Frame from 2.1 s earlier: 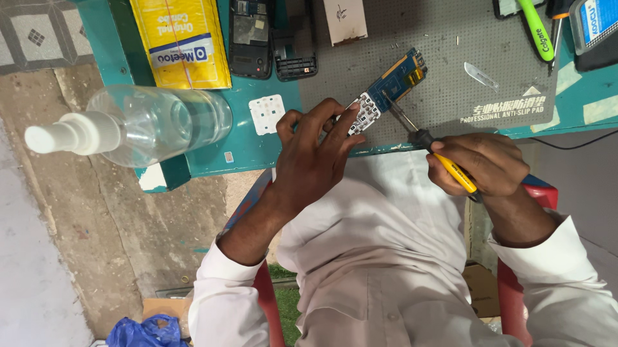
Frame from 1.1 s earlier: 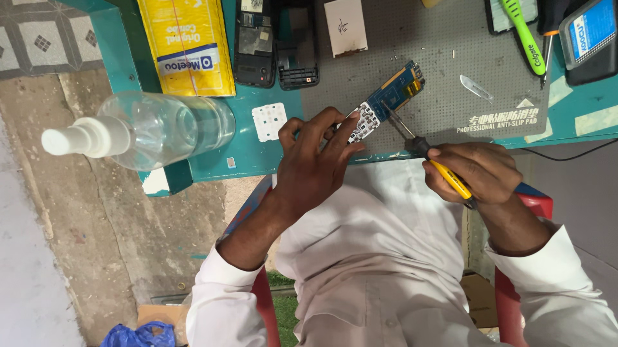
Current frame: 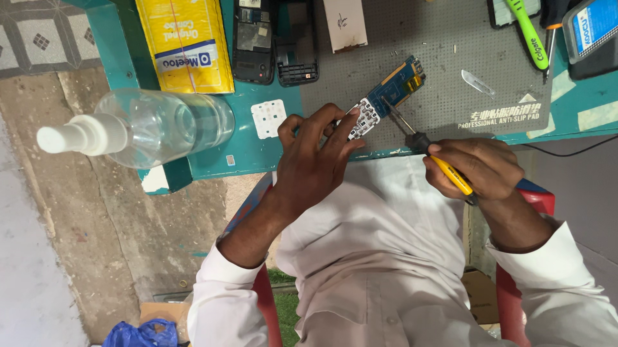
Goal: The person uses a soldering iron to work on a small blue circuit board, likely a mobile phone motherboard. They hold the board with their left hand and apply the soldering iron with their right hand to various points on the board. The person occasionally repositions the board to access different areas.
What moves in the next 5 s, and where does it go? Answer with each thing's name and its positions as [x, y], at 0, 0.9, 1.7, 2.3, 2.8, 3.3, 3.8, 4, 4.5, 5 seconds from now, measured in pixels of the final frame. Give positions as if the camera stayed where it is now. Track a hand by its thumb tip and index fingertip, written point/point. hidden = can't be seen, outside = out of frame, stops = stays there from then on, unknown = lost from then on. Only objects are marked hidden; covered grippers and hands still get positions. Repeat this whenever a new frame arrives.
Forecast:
yellow-handled soldering iron: [432, 156] [432, 156] [431, 156] [445, 151] [446, 149] [436, 152] [437, 158] [436, 158] [432, 156] [430, 157]
left hand: [361, 147]/[355, 113] [362, 146]/[357, 111] [361, 147]/[356, 112] [358, 141]/[346, 110] [362, 135]/[347, 108] stops
right hand: [430, 152]/[438, 148] [428, 151]/[437, 148] [429, 151]/[437, 148] [439, 148]/[452, 141] [442, 146]/[455, 138] [434, 151]/[443, 144] [435, 152]/[442, 149] [436, 156]/[440, 150] stops

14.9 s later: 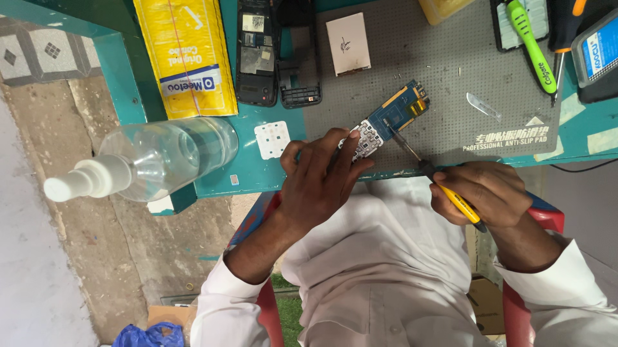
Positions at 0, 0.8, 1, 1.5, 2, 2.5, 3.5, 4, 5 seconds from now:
yellow-handled soldering iron: [438, 184] [435, 180] [434, 181] [438, 181] [444, 176] [438, 187] [447, 193] [443, 183] [435, 172]
left hand: [370, 163]/[351, 134] [369, 162]/[352, 135] [370, 163]/[352, 135] [371, 165]/[350, 134] [322, 196]/[294, 174] [330, 171]/[304, 146] [361, 148]/[332, 113] [407, 214]/[380, 165] [376, 185]/[356, 155]
right hand: [437, 177]/[444, 175] [428, 176]/[439, 170] [429, 176]/[439, 170] [434, 177]/[442, 171] [440, 172]/[453, 166] [435, 185]/[448, 179] [445, 186]/[457, 182] [438, 178]/[453, 174] [431, 169]/[442, 165]

